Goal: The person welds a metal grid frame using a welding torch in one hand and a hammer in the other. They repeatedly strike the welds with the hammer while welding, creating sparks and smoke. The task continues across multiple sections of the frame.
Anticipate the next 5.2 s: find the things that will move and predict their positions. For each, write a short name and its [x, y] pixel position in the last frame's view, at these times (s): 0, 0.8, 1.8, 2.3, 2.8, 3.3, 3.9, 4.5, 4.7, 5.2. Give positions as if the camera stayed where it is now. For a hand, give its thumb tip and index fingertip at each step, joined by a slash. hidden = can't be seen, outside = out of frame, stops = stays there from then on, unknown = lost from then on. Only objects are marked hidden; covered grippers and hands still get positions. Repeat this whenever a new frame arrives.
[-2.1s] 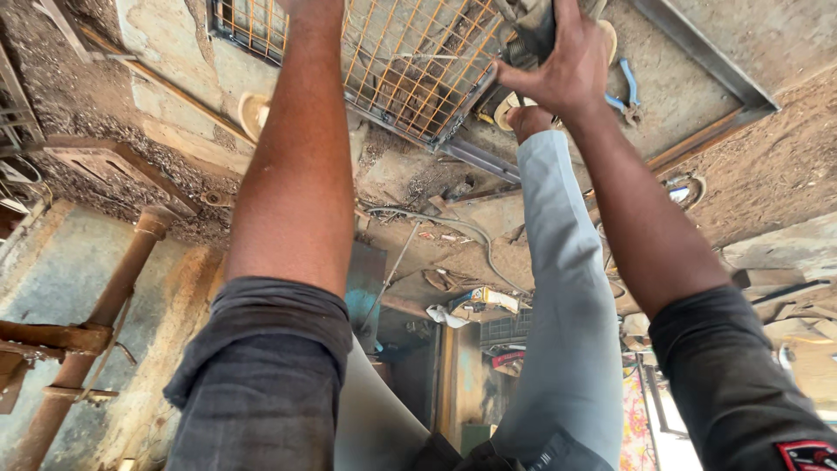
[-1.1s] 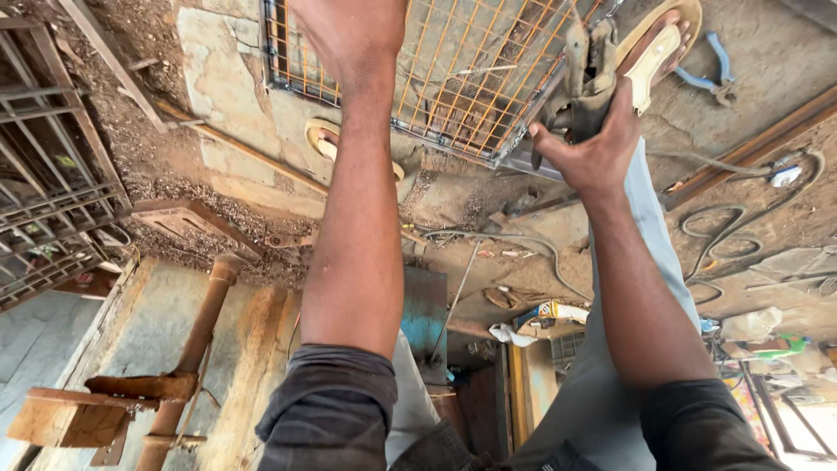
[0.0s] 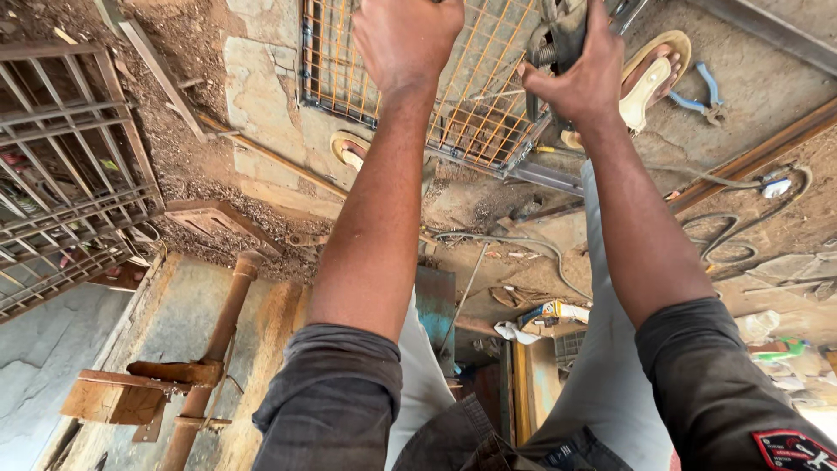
welding electrode holder: [562, 33] [617, 110] [629, 99] [629, 92] [625, 91] [611, 86] [592, 56] [581, 42] [576, 43] [573, 48]
metal hammer: hidden hidden [411, 3] [418, 3] outside outside outside outside outside outside
right hand: [530, 70]/[570, 15] [569, 142]/[618, 103] [578, 131]/[629, 96] [579, 120]/[632, 83] [578, 124]/[629, 83] [569, 120]/[615, 88] [552, 94]/[602, 59] [542, 89]/[586, 54] [541, 88]/[584, 54] [532, 91]/[582, 53]

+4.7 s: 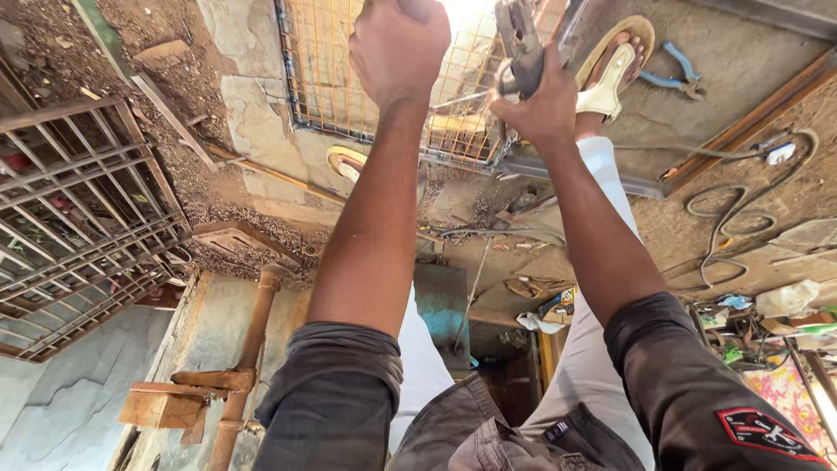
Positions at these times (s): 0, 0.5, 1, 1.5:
metal hammer: [416, 8] [421, 12] [430, 18] [429, 13]
left hand: outside/[404, 10] [420, 9]/[411, 19] [443, 17]/[410, 12] [426, 11]/[411, 14]

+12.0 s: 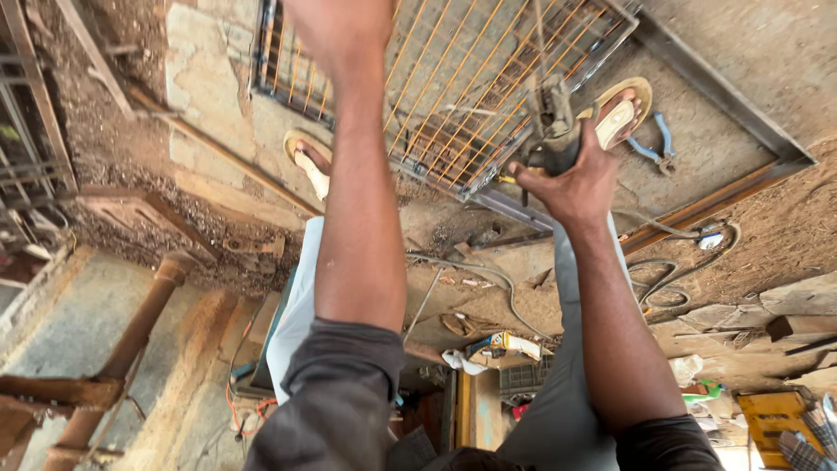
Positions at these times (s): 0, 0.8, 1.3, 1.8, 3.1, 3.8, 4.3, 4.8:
welding electrode holder: [555, 126] [555, 110] [574, 94] [664, 56] outside outside outside outside
right hand: [515, 166]/[565, 134] [518, 150]/[564, 111] [534, 133]/[578, 94] [596, 106]/[651, 53] [566, 39]/outside [520, 34]/outside [509, 38]/outside [503, 48]/outside

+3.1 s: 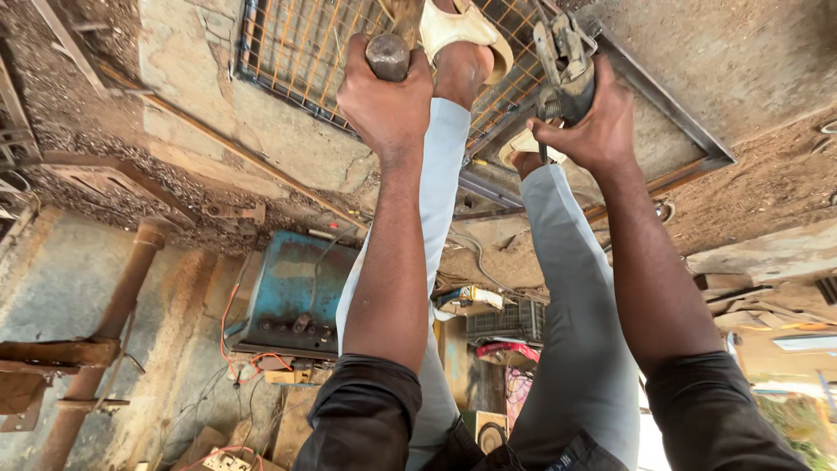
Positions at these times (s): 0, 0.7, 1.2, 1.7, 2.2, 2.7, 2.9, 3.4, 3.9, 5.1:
welding electrode holder: [568, 72] [518, 55] [501, 60] [494, 57] [493, 57] [490, 54] [488, 50] [493, 53] [511, 76] [475, 65]
metal hammer: [388, 55] [396, 22] [410, 27] [405, 20] [402, 26] [404, 28] [406, 27] [404, 30] [403, 26] [310, 42]
left hand: [409, 50]/[368, 32] [419, 24]/[378, 6] [421, 33]/[386, 10] [420, 29]/[387, 10] [424, 30]/[383, 12] [424, 30]/[386, 15] [425, 31]/[385, 13] [423, 34]/[387, 16] [427, 20]/[379, 11] [342, 26]/[303, 27]
right hand: [533, 120]/[575, 60] [500, 104]/[538, 46] [491, 105]/[520, 57] [485, 107]/[514, 57] [484, 103]/[515, 53] [484, 103]/[515, 50] [482, 103]/[513, 48] [487, 100]/[514, 44] [494, 114]/[528, 73] [459, 102]/[490, 41]

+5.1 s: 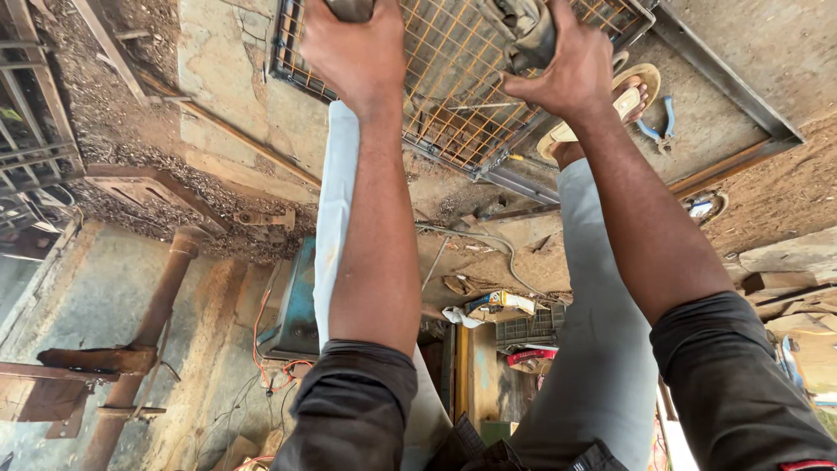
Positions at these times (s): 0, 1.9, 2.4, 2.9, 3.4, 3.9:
welding electrode holder: [526, 29] [481, 6] [481, 9] [530, 88] [630, 144] [623, 141]
metal hammer: [351, 8] hidden hidden hidden [492, 107] [513, 99]
right hand: [507, 73]/outside [469, 41]/outside [469, 41]/outside [512, 127]/[555, 81] [591, 171]/[641, 132] [585, 174]/[634, 141]

